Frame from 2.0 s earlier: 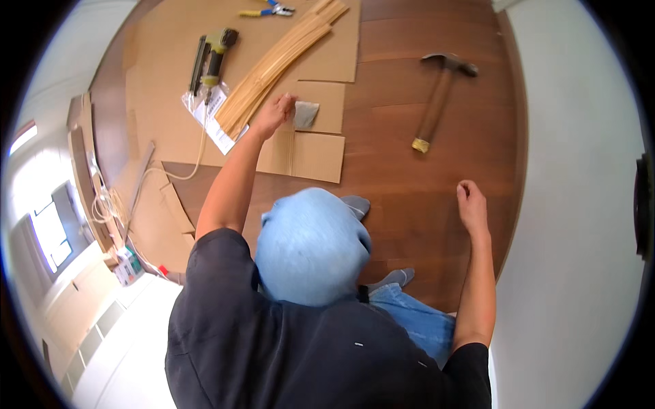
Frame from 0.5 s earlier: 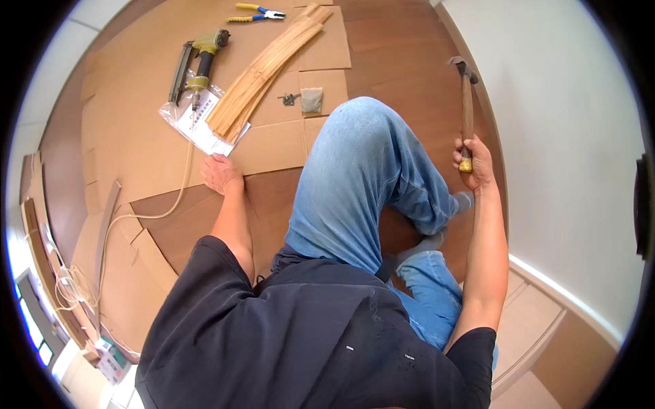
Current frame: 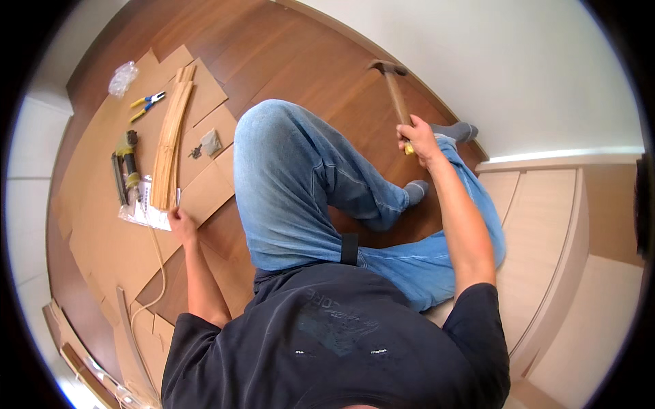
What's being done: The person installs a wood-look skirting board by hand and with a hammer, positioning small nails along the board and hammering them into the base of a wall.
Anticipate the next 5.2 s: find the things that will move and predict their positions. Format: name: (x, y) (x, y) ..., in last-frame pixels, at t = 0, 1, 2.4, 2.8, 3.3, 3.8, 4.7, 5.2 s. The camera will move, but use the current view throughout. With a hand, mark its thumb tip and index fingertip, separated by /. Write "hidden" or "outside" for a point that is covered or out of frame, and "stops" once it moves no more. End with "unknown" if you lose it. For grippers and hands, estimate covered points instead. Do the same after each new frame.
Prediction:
claw hammer with wooden handle: (398, 104) (387, 125) stops
small plastic bag of nails: (212, 143) (238, 116) (388, 136) (391, 120) (390, 130) (389, 135) (291, 114) (244, 108)
left hand: (180, 208)/(180, 206) (241, 121)/(230, 106) (383, 129)/(388, 132) (384, 119)/(389, 120) (390, 129)/(391, 127) (389, 132)/(389, 128) (289, 65)/(292, 60) (336, 102)/(344, 94)
right hand: (397, 127)/(398, 123) (395, 147)/(403, 139) (397, 130)/(404, 135) (403, 124)/(407, 114) (403, 135)/(399, 130) (396, 141)/(398, 138) (413, 130)/(411, 130) (388, 124)/(384, 123)

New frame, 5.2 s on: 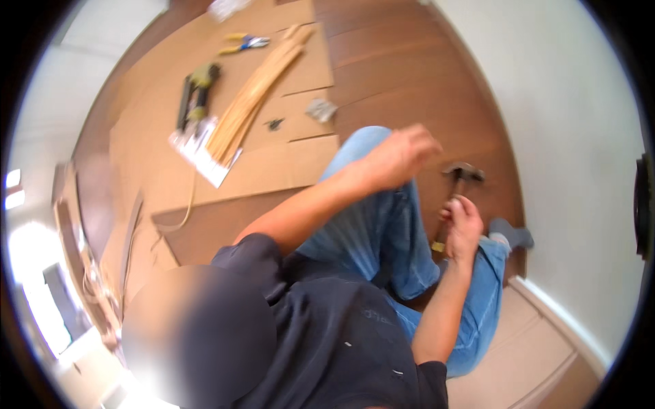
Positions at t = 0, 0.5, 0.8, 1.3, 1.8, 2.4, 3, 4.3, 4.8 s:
claw hammer with wooden handle: (452, 198) (452, 198) (445, 190) (478, 197) (514, 191) (548, 209) (540, 207) (501, 262) (507, 252)
small nail: hidden (452, 185) hidden hidden hidden hidden hidden (506, 183) (504, 184)
left hand: (418, 158)/(429, 153) (448, 182)/(455, 184) (553, 222)/(554, 227) (461, 154)/(462, 153) (447, 160)/(444, 160) (495, 165)/(490, 162) (488, 179)/(485, 176) (510, 185)/(504, 189) (509, 185)/(502, 189)
right hand: (456, 201)/(454, 196) (444, 185)/(440, 186) (438, 193)/(452, 190) (472, 190)/(471, 195) (507, 181)/(508, 176) (560, 204)/(554, 209) (545, 197)/(542, 200) (515, 269)/(516, 264) (514, 259)/(516, 256)

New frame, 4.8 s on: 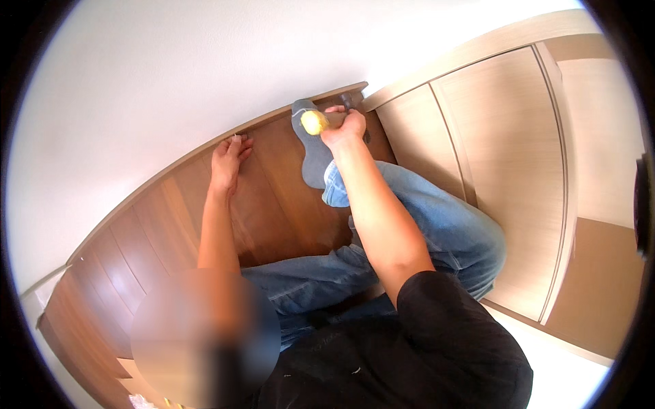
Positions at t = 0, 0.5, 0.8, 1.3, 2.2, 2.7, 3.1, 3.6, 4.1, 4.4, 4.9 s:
claw hammer with wooden handle: (336, 120) (321, 135) (324, 206) (324, 220) (304, 154) (292, 163) (318, 185) (308, 153) (305, 154) (305, 164) (310, 151)
left hand: (237, 134)/(245, 136) (235, 135)/(242, 136) (242, 137)/(248, 139) (244, 132)/(251, 133) (247, 133)/(253, 135) (240, 132)/(242, 135) (246, 123)/(246, 123) (247, 126)/(250, 127) stops
right hand: (348, 109)/(344, 107) (343, 117)/(333, 119) (323, 167)/(319, 173) (326, 229)/(326, 212) (302, 167)/(307, 144) (298, 174)/(305, 153) (321, 195)/(321, 173) (306, 164)/(310, 141) (305, 162)/(307, 141) (307, 174)/(307, 152) (311, 161)/(309, 139)

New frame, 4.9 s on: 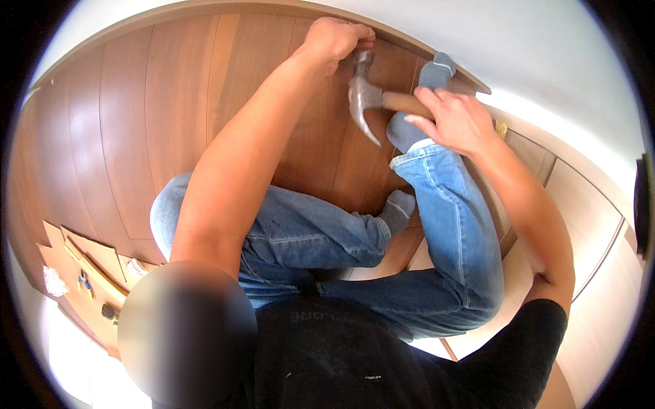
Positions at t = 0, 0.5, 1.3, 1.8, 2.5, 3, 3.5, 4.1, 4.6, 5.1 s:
claw hammer with wooden handle: (418, 106) (420, 98) (551, 100) (476, 45) (471, 47) (492, 58) (422, 125) (382, 114) (403, 97) (406, 108)
left hand: (369, 33)/(369, 36) (368, 30)/(365, 36) (297, 21)/(293, 14) (304, 28)/(300, 28) (303, 21)/(298, 20) (312, 24)/(309, 23) (318, 29)/(317, 27) (319, 30)/(315, 27) (316, 29)/(315, 26) (323, 30)/(321, 27)
right hand: (413, 117)/(425, 95) (415, 108)/(426, 88) (575, 79)/(555, 90) (478, 26)/(471, 35) (475, 25)/(469, 33) (490, 22)/(485, 31) (433, 140)/(448, 124) (387, 127)/(403, 110) (400, 110)/(420, 96) (404, 120)/(422, 103)

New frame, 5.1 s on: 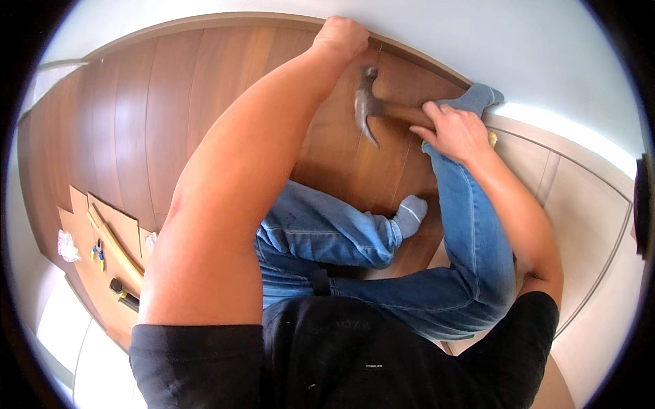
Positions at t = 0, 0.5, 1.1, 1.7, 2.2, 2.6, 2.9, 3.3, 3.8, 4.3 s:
claw hammer with wooden handle: (418, 117) (410, 128) (416, 120) (422, 101) (415, 125) (409, 141) (412, 120) (415, 127) (421, 129) (428, 101)
right hand: (416, 127)/(433, 112) (415, 136)/(427, 117) (419, 129)/(431, 109) (420, 118)/(434, 100) (417, 136)/(429, 116) (414, 146)/(425, 126) (417, 128)/(432, 110) (421, 132)/(434, 113) (427, 135)/(434, 113) (423, 120)/(437, 105)

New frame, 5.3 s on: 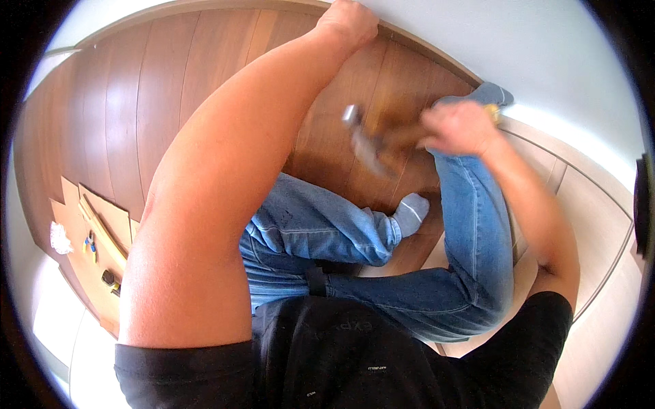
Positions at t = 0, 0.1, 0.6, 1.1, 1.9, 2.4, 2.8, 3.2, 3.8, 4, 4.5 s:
claw hammer with wooden handle: (418, 133) (439, 96) (415, 148) (413, 143) (398, 149) (423, 119) (371, 112) (362, 111) (330, 142) (308, 143) (341, 195)
pliers with blue and yellow handles: (89, 243) (89, 243) (89, 243) (89, 243) (89, 243) (89, 243) (89, 243) (89, 243) (100, 232) (89, 240) (152, 162)
left hand: (357, 34)/(353, 33) (356, 31)/(351, 31) (358, 34)/(353, 34) (356, 35)/(351, 34) (356, 34)/(351, 35) (374, 31)/(371, 31) (373, 36)/(376, 31) (97, 211)/(95, 207) (104, 239)/(100, 237) (95, 241)/(95, 242) (131, 168)/(142, 142)
right hand: (423, 138)/(438, 119) (432, 117)/(451, 103) (420, 157)/(433, 135) (417, 152)/(429, 129) (402, 152)/(417, 132) (410, 128)/(426, 106) (353, 122)/(374, 101) (340, 127)/(361, 109) (324, 149)/(338, 132) (308, 154)/(325, 137) (225, 204)/(246, 154)

